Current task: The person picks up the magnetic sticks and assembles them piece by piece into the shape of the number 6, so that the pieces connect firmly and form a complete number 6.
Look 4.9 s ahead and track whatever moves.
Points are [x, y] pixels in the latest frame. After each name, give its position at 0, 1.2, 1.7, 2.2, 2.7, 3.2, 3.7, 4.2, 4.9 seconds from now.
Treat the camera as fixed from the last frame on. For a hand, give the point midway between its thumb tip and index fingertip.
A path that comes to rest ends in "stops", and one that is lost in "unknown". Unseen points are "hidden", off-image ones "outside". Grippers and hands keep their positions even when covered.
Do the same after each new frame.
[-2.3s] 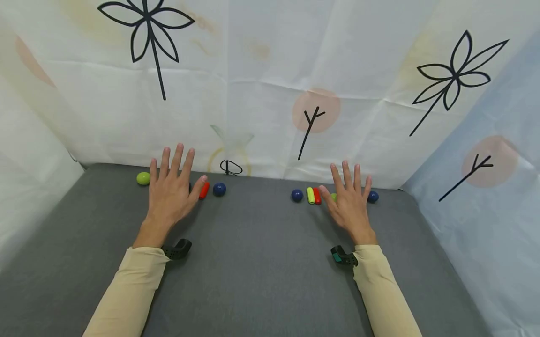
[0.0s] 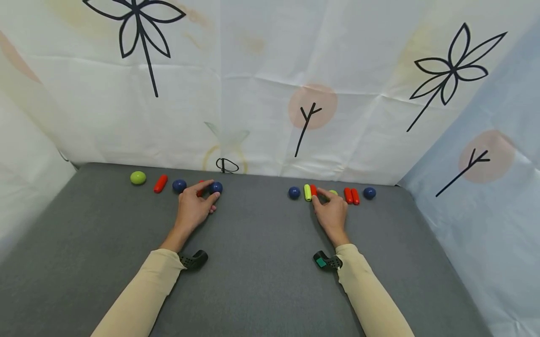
blue magnetic ball: [216, 188] [241, 180] stops
red magnetic stick: [314, 191] [315, 191] [319, 186] [295, 179] [261, 178] [257, 181] stops
left hand: [214, 187] [240, 179] stops
right hand: [315, 192] [316, 193] [319, 188] [296, 180] [262, 178] [258, 179] [257, 179] [258, 178] [270, 172]

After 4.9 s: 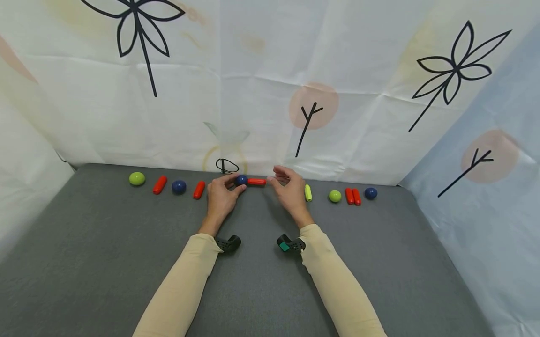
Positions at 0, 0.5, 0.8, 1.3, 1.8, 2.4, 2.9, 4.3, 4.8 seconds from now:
blue magnetic ball: [295, 194] [295, 194] [295, 194] [295, 193] [294, 188] [275, 183] [272, 184] hidden [272, 183]
right hand: [270, 172] [291, 181] [295, 189] [294, 193] [293, 188] [273, 183] [269, 183] unknown

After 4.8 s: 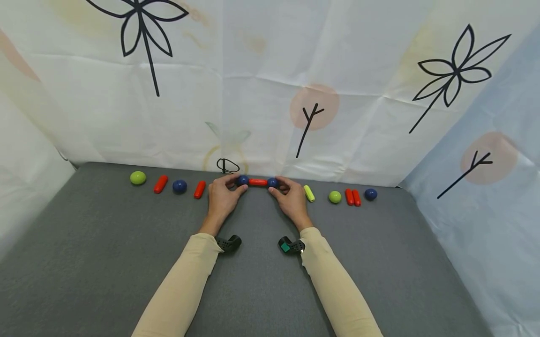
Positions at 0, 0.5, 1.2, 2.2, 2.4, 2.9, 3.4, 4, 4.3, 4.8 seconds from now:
red magnetic stick: [200, 189] [200, 189] [200, 189] [200, 189] [201, 189] [205, 188] [230, 192] [239, 191] stops

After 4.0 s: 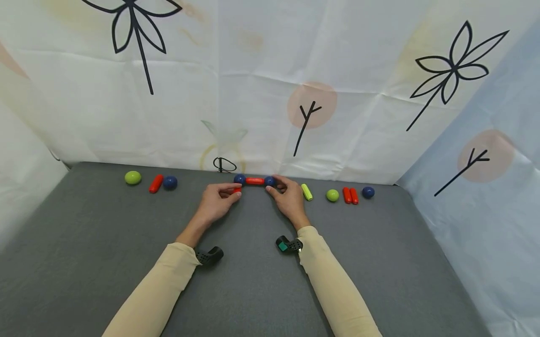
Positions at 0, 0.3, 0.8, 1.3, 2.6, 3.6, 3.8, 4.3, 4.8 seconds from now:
blue magnetic ball: [170, 183] [170, 183] [170, 183] [170, 183] hidden [170, 182] [170, 182] [174, 180] [191, 181]
left hand: [238, 190] [240, 190] [241, 189] [242, 190] [184, 165] [170, 177] [169, 179] [173, 178] [191, 180]

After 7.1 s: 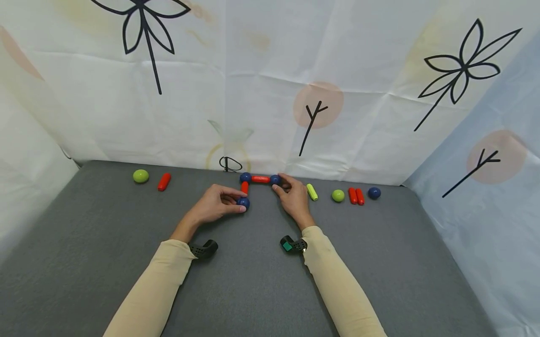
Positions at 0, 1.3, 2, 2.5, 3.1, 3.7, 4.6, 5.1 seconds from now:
red magnetic stick: [165, 182] [165, 182] [165, 182] [165, 182] [165, 182] [165, 181] [178, 178] [205, 189]
left hand: [244, 204] [244, 203] [239, 200] [208, 182] [166, 172] [165, 178] [175, 175] [204, 188]

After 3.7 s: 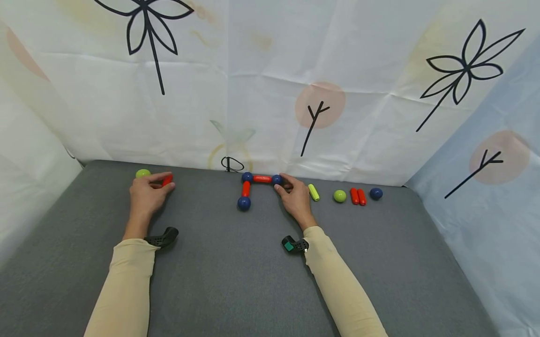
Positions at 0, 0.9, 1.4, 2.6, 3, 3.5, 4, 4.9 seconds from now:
red magnetic stick: [167, 181] [180, 178] [207, 189] [242, 218] stops
left hand: [168, 178] [178, 175] [206, 188] [243, 218] [244, 218] [244, 218] [240, 216] [157, 163]

